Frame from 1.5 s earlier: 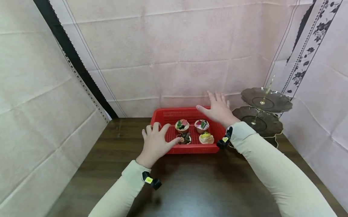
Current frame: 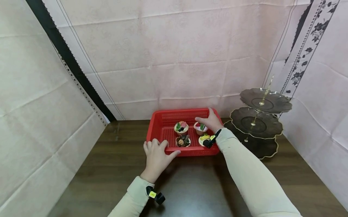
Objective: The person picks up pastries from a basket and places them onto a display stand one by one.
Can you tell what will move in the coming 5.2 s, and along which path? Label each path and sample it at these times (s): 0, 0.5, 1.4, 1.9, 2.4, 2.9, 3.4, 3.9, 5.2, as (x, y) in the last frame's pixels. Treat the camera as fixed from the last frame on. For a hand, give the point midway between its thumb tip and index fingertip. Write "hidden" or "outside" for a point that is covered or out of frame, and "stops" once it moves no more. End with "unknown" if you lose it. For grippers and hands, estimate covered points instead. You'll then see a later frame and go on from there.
pink-frosted cupcake with red and green topping: (201, 128) (201, 128) (200, 127) (199, 126) (196, 120) (203, 113) (222, 101) (240, 94) (288, 91)
right hand: (201, 113) (199, 123) (199, 128) (198, 127) (194, 120) (199, 110) (219, 99) (238, 92) (286, 89)

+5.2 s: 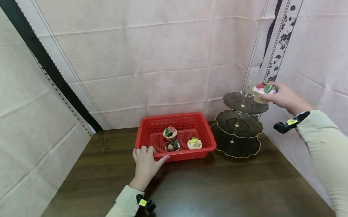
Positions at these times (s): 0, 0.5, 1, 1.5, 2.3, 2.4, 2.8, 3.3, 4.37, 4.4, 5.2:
pink-frosted cupcake with red and green topping: (263, 93) (258, 96) (256, 97) stops
right hand: (261, 91) (257, 94) (254, 94) (252, 95) (253, 94) (254, 93) (258, 89) (262, 85) (215, 101) (214, 101) (187, 110)

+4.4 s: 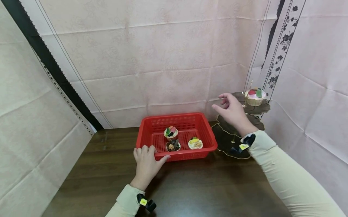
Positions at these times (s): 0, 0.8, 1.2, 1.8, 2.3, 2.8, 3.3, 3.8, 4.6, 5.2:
cream cupcake with berries and leaf: (171, 133) (171, 133) (171, 133) (171, 133) (170, 133) (170, 132) (170, 132) (166, 135) (158, 137) (158, 138)
right hand: (215, 101) (188, 109) (182, 115) (174, 125) (171, 129) (171, 133) (171, 133) (170, 131) (160, 133) (159, 137)

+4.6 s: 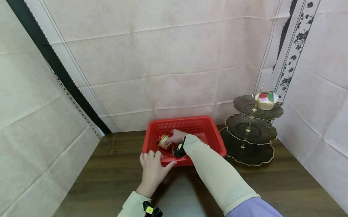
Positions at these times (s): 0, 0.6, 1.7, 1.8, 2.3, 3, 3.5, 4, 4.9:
cream cupcake with berries and leaf: (164, 142) (164, 142) (182, 118) (184, 116) (198, 104) (233, 96) (247, 99) (251, 103) (251, 103)
right hand: (166, 137) (165, 141) (182, 117) (184, 116) (198, 105) (234, 98) (249, 101) (253, 104) (254, 104)

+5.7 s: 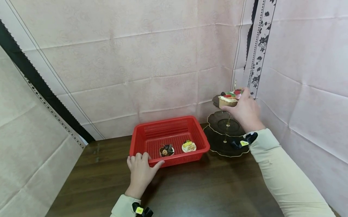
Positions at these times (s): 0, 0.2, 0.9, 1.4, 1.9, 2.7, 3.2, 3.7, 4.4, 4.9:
white cupcake with yellow topping: (189, 146) (189, 146) (189, 146) (189, 146) (189, 146) (185, 144) (184, 139) (187, 136) (193, 130) (205, 127)
right hand: (231, 98) (232, 98) (204, 111) (186, 127) (183, 140) (182, 145) (180, 140) (185, 136) (191, 129) (201, 124)

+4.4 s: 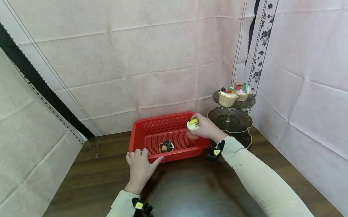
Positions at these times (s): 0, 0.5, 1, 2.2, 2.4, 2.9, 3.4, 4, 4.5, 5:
white cupcake with yellow topping: (193, 127) (204, 124) (218, 125) (242, 118) (241, 117) (238, 116) (237, 114) stops
right hand: (190, 125) (200, 120) (215, 121) (240, 115) (238, 114) (234, 113) (232, 111) (231, 109) (231, 109) (236, 106)

